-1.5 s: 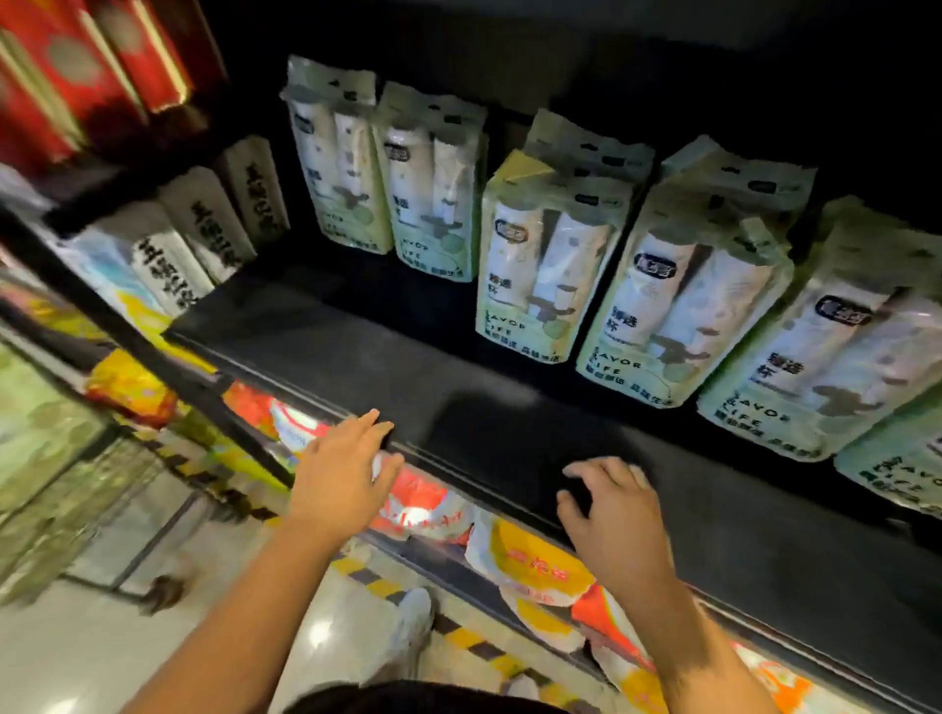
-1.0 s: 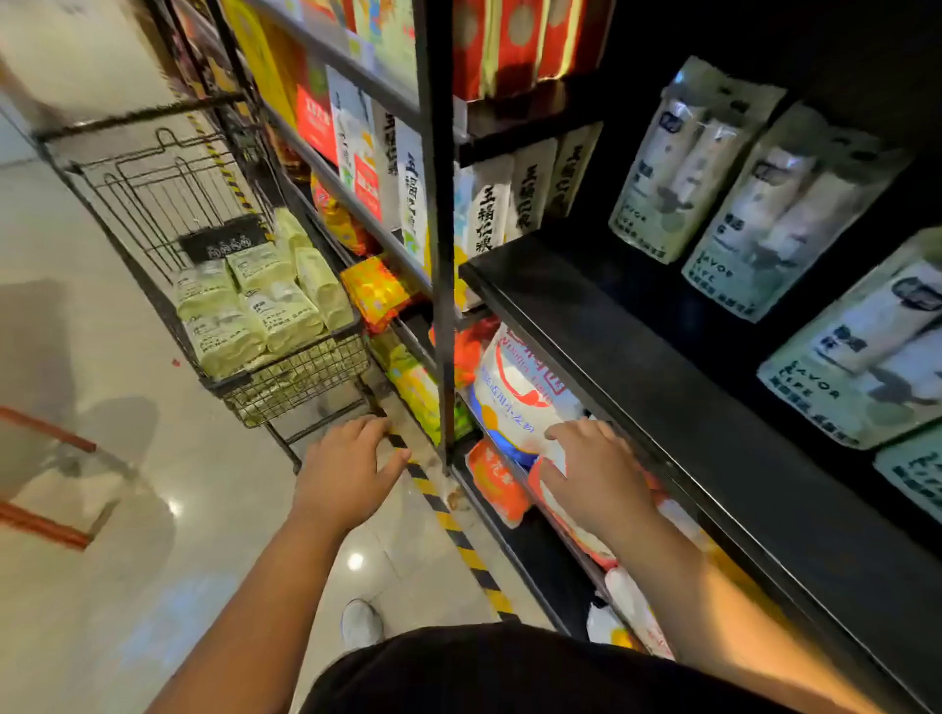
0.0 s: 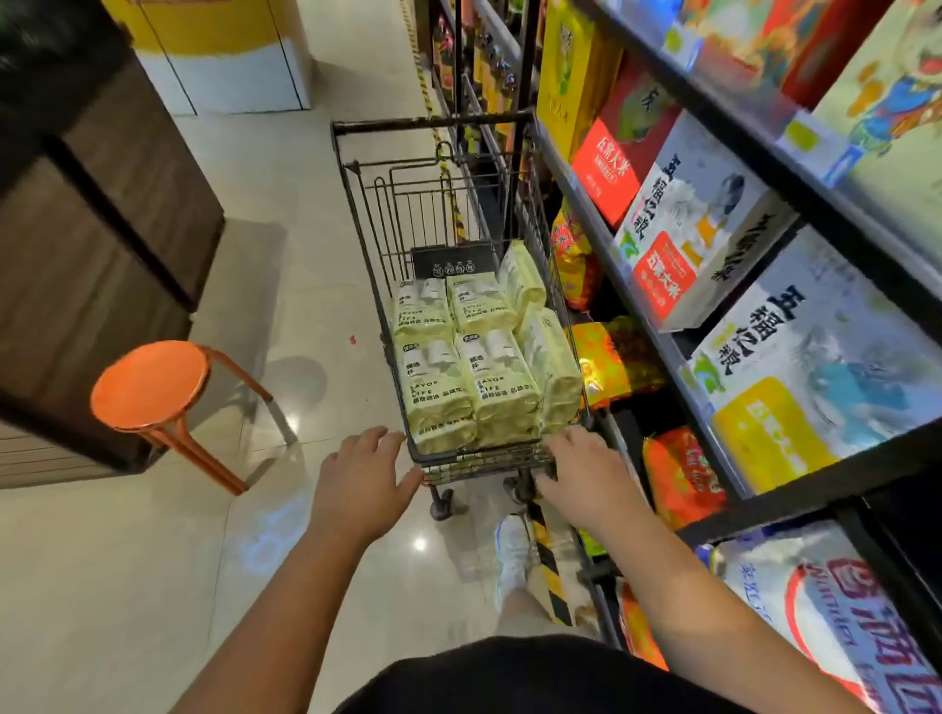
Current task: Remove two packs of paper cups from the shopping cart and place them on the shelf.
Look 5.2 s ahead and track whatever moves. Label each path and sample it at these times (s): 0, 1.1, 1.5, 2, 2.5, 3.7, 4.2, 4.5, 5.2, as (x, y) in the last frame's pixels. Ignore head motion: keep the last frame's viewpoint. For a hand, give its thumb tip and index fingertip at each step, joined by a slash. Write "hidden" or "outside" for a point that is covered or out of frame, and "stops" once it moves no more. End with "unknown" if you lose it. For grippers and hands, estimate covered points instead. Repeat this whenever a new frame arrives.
green pack of paper cups: (521, 278) (521, 278) (521, 278) (526, 274) (507, 242) (445, 195) (498, 265) (571, 368) outside
green pack of paper cups: (551, 362) (551, 362) (551, 362) (536, 353) (553, 331) (522, 226) (588, 342) (648, 485) hidden
left hand: (420, 466)/(400, 433) (479, 303)/(471, 290) (518, 278)/(509, 272) (543, 279)/(504, 264) (514, 262)/(502, 246) (425, 215)/(438, 182) (477, 275)/(522, 209) (553, 364)/(580, 347) outside
right hand: (541, 472)/(545, 439) (543, 341)/(559, 333) (522, 351)/(559, 340) (523, 346)/(564, 325) (543, 327)/(580, 307) (480, 215)/(544, 199) (526, 324)/(608, 326) (576, 456)/(671, 479) unknown

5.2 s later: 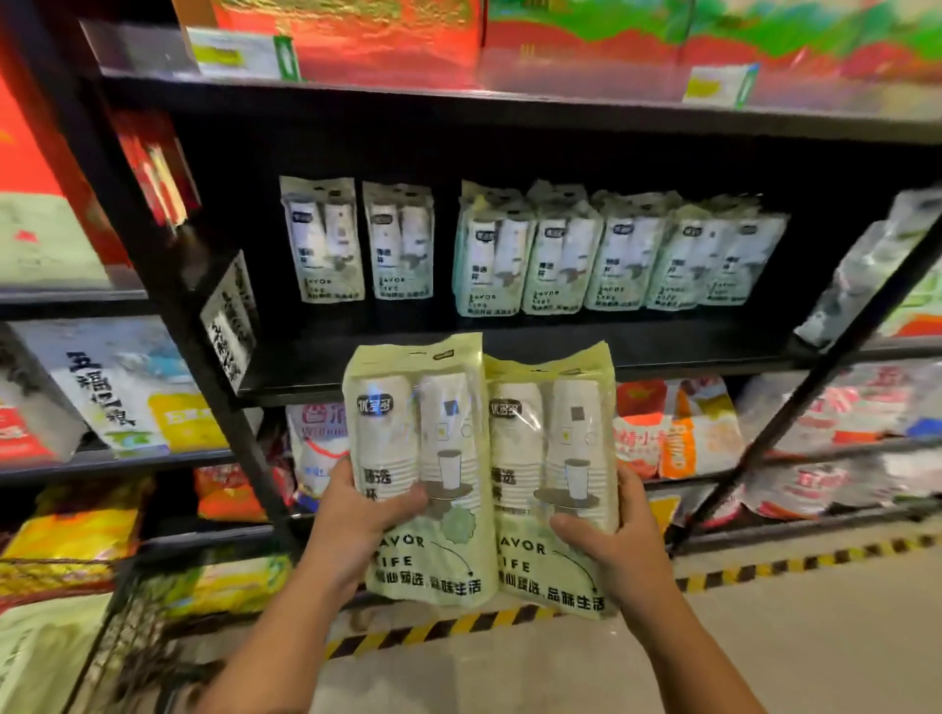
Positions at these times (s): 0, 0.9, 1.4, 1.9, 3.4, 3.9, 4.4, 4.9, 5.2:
green pack of paper cups: (421, 471) (355, 302) (329, 293) (322, 276) stops
green pack of paper cups: (551, 478) (438, 318) (425, 300) (428, 287) (408, 271) stops
left hand: (426, 500)/(399, 452) (354, 317)/(321, 287) (338, 305)/(293, 274) (332, 315)/(308, 297) (320, 346)/(307, 341) (318, 467)/(296, 464) (134, 706)/outside outside outside
right hand: (552, 525)/(591, 456) (420, 335)/(452, 302) (408, 318)/(423, 305) (408, 306)/(442, 302) (432, 342)/(432, 335) (388, 386)/(378, 380) (246, 520)/(231, 516) (26, 678)/(2, 662) (5, 651)/outside

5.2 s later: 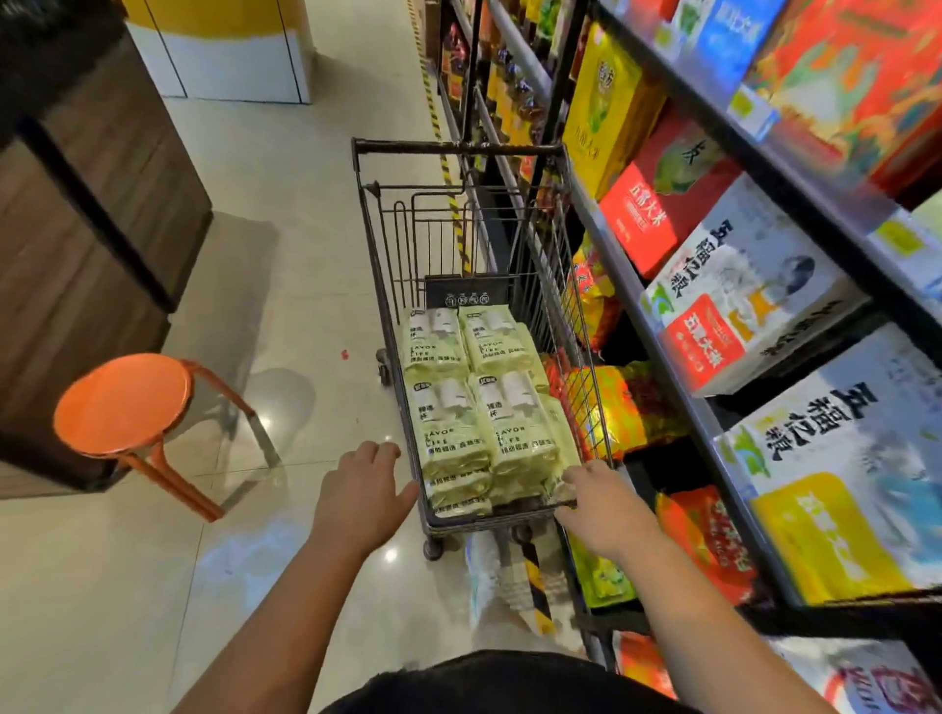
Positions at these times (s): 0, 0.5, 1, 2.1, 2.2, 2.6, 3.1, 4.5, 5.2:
green pack of paper cups: (433, 340) (433, 340) (433, 340) (451, 299) (449, 292) (444, 295) (553, 373) outside outside
green pack of paper cups: (497, 339) (497, 339) (497, 339) (505, 297) (508, 291) (527, 298) (688, 442) hidden outside
left hand: (417, 478)/(395, 449) (457, 372)/(438, 350) (449, 337)/(427, 320) (461, 311)/(436, 314) (455, 308)/(433, 308) (442, 316)/(421, 316) (523, 399)/(520, 377) outside outside
right hand: (560, 503)/(566, 475) (535, 376)/(546, 368) (512, 349)/(524, 343) (504, 314)/(526, 327) (508, 309)/(530, 324) (521, 329)/(546, 337) (646, 503)/(703, 500) outside outside

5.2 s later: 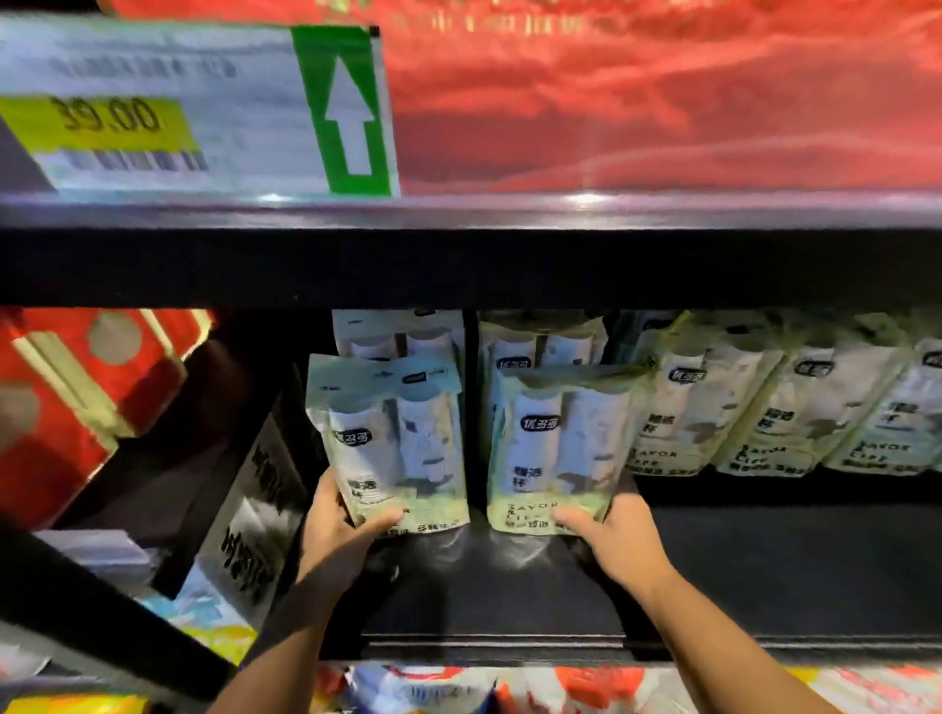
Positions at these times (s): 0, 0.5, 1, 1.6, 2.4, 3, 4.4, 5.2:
left hand: (403, 523)/(364, 477) (397, 541)/(364, 473) (396, 693)/(352, 637) outside outside outside outside outside
right hand: (558, 516)/(566, 506) (563, 525)/(572, 500) (655, 644)/(656, 595) outside outside outside outside outside

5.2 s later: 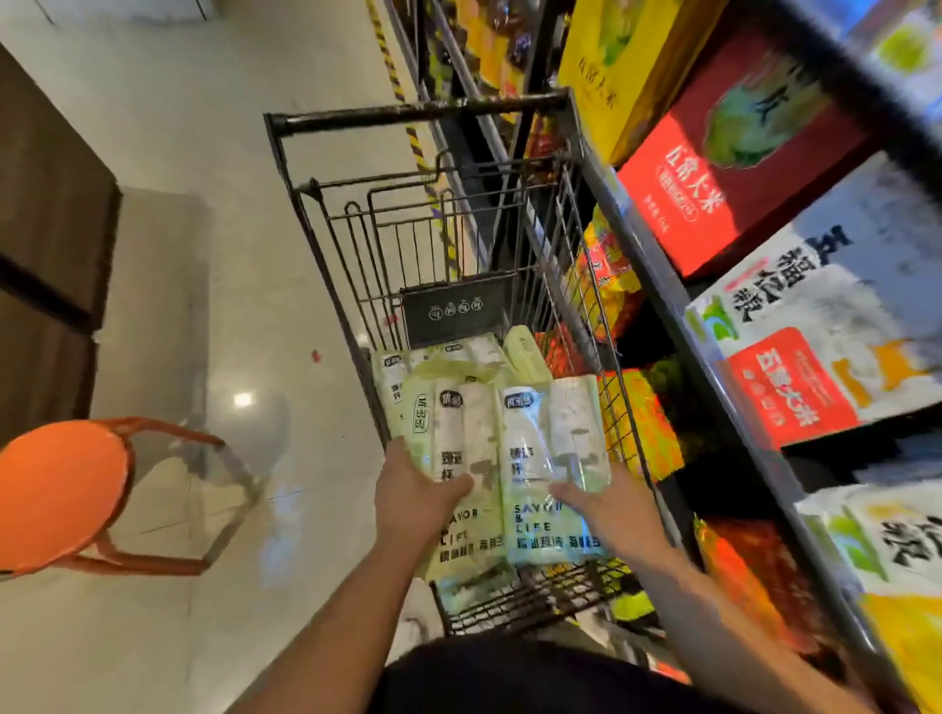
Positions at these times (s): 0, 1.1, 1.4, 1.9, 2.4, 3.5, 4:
green pack of paper cups: (450, 471) outside outside hidden hidden hidden hidden
green pack of paper cups: (555, 468) outside hidden hidden hidden hidden hidden
left hand: (469, 480)/(425, 449) outside unknown
right hand: (547, 485)/(575, 472) outside unknown

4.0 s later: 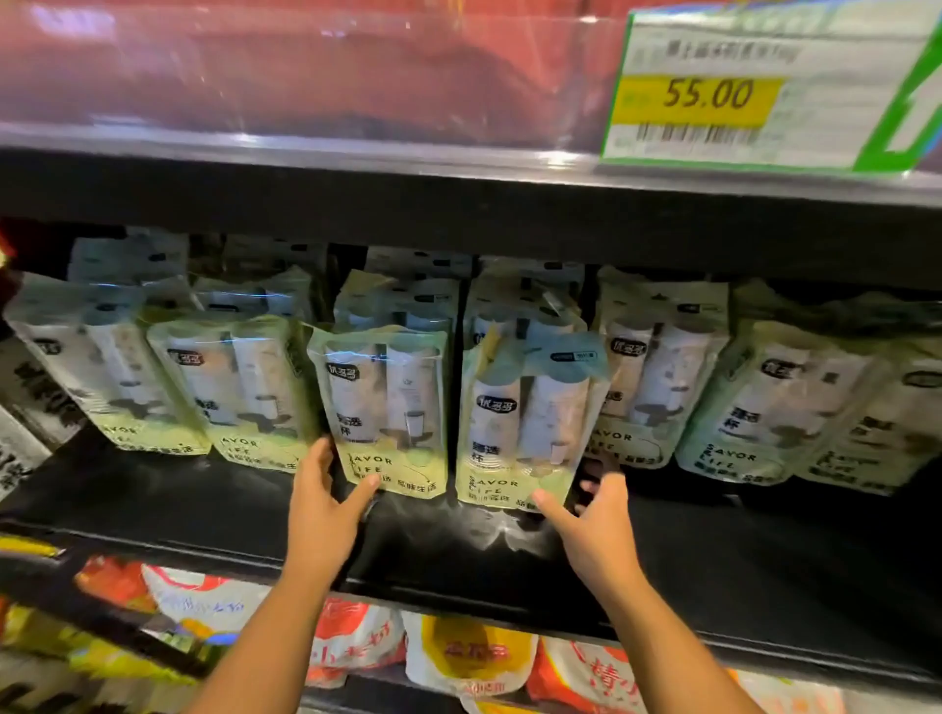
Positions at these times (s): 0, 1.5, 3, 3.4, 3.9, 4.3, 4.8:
left hand: (378, 481)/(342, 445) outside outside outside outside outside outside
right hand: (528, 493)/(575, 470) outside outside outside outside outside outside

